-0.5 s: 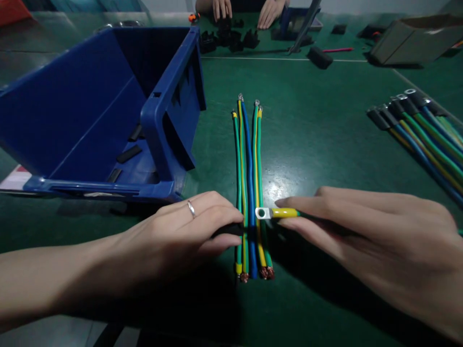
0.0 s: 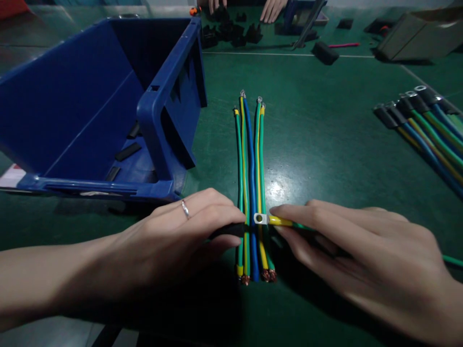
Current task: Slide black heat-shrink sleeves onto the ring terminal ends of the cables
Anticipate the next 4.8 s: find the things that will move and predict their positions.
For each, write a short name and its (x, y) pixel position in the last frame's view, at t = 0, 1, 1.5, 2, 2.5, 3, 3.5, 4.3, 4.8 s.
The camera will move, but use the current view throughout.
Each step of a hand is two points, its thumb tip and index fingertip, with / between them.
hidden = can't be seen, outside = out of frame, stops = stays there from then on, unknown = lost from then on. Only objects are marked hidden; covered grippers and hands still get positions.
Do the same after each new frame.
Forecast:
green-yellow cable with ring terminal: (298, 226) (290, 238) (287, 250) (282, 256) (279, 258) (280, 260) (282, 248) (285, 256) (287, 254)
black heat-shrink sleeve: (230, 230) (233, 237) (240, 248) (244, 254) (246, 254) (250, 257) (253, 245) (260, 254) (263, 252)
left hand: (232, 241)/(250, 230) (237, 246)/(245, 233) (209, 250)/(256, 254) (215, 255)/(247, 270) (222, 253)/(239, 274) (221, 260)/(242, 281) (236, 259)/(250, 245) (217, 258)/(257, 263) (222, 259)/(251, 262)
right hand: (291, 223)/(274, 232) (283, 242)/(267, 235) (285, 253)/(265, 246) (289, 268)/(259, 250) (299, 268)/(260, 259) (301, 279)/(249, 253) (295, 253)/(267, 241) (278, 255)/(261, 249) (278, 254)/(262, 257)

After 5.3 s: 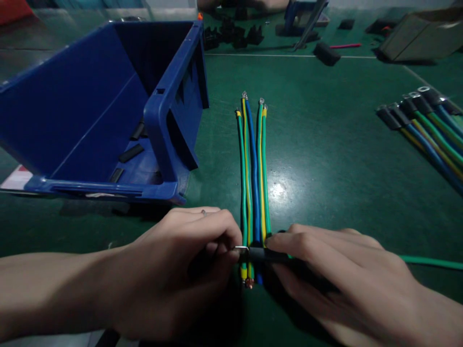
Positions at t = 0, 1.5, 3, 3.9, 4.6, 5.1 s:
green-yellow cable with ring terminal: (289, 256) (284, 244) (286, 238) (285, 246) (281, 250) (284, 237)
black heat-shrink sleeve: (265, 255) (259, 243) (259, 235) (258, 242) (257, 245) (258, 236)
left hand: (227, 255)/(231, 272) (222, 250)/(231, 258) (222, 245)/(228, 262) (213, 257)/(211, 272) (209, 272)/(222, 274) (219, 247)/(231, 259)
right hand: (283, 255)/(279, 279) (298, 245)/(299, 273) (286, 238)/(291, 263) (282, 247)/(274, 251) (294, 254)/(264, 236) (291, 237)/(285, 253)

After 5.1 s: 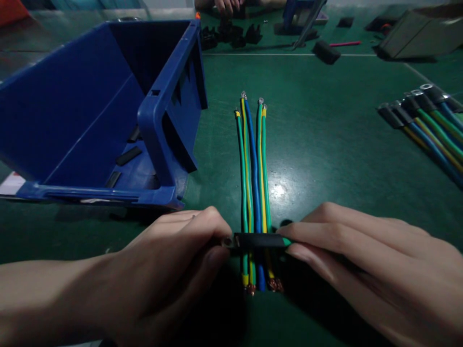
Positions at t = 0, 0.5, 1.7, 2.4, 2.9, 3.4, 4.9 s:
black heat-shrink sleeve: (260, 241) (259, 242) (261, 247) (263, 249) (264, 249) (263, 251) (253, 241)
left hand: (220, 253)/(232, 267) (210, 262)/(226, 268) (228, 254)/(227, 273) (213, 262)/(224, 280) (213, 269)/(221, 282) (213, 267)/(224, 283) (222, 253)/(211, 273)
right hand: (295, 243)/(288, 258) (290, 246)/(278, 242) (292, 246)/(274, 240) (289, 247)/(266, 236) (289, 250)/(266, 240) (289, 244)/(264, 238) (283, 245)/(285, 256)

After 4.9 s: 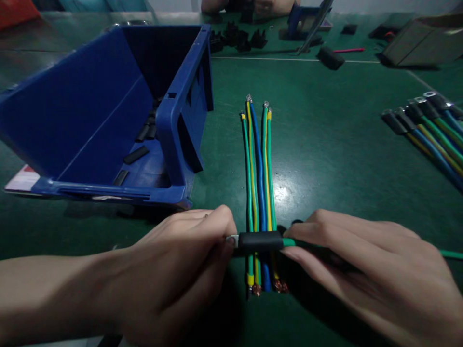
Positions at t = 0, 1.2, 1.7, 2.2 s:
green-yellow cable with ring terminal: (289, 242) (284, 257) (285, 255) (285, 264)
black heat-shrink sleeve: (260, 242) (247, 257) (247, 254) (250, 266)
left hand: (230, 253)/(220, 272) (213, 261)/(209, 293) unknown
right hand: (290, 246)/(291, 257) (295, 253)/(323, 288) (301, 259)/(289, 260) (295, 264)/(270, 254)

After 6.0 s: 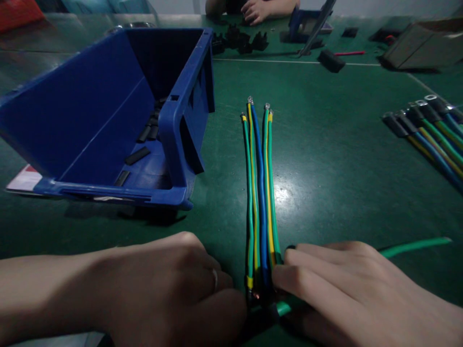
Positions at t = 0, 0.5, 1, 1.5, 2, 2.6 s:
green-yellow cable with ring terminal: (284, 307) (284, 305) (288, 295) (295, 253) (289, 254) (289, 264)
black heat-shrink sleeve: (260, 314) (261, 312) (261, 296) (266, 254) (261, 253) (262, 262)
right hand: (285, 283)/(284, 307) (283, 282)/(291, 310) (286, 299)/(294, 307) (303, 257)/(300, 268) (300, 261)/(304, 281) (291, 267)/(302, 294)

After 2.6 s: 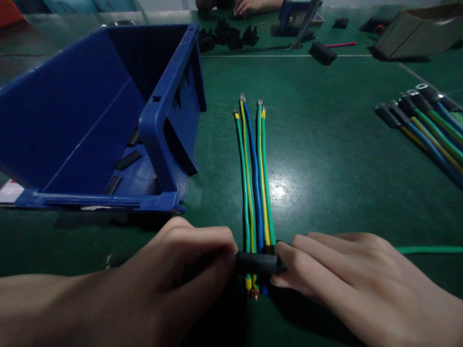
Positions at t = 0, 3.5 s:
green-yellow cable with ring terminal: (286, 264) (332, 192)
black heat-shrink sleeve: (258, 263) (298, 155)
left hand: (260, 257)/(233, 277) (219, 299)/(254, 247)
right hand: (287, 267)/(300, 292) (325, 202)/(349, 245)

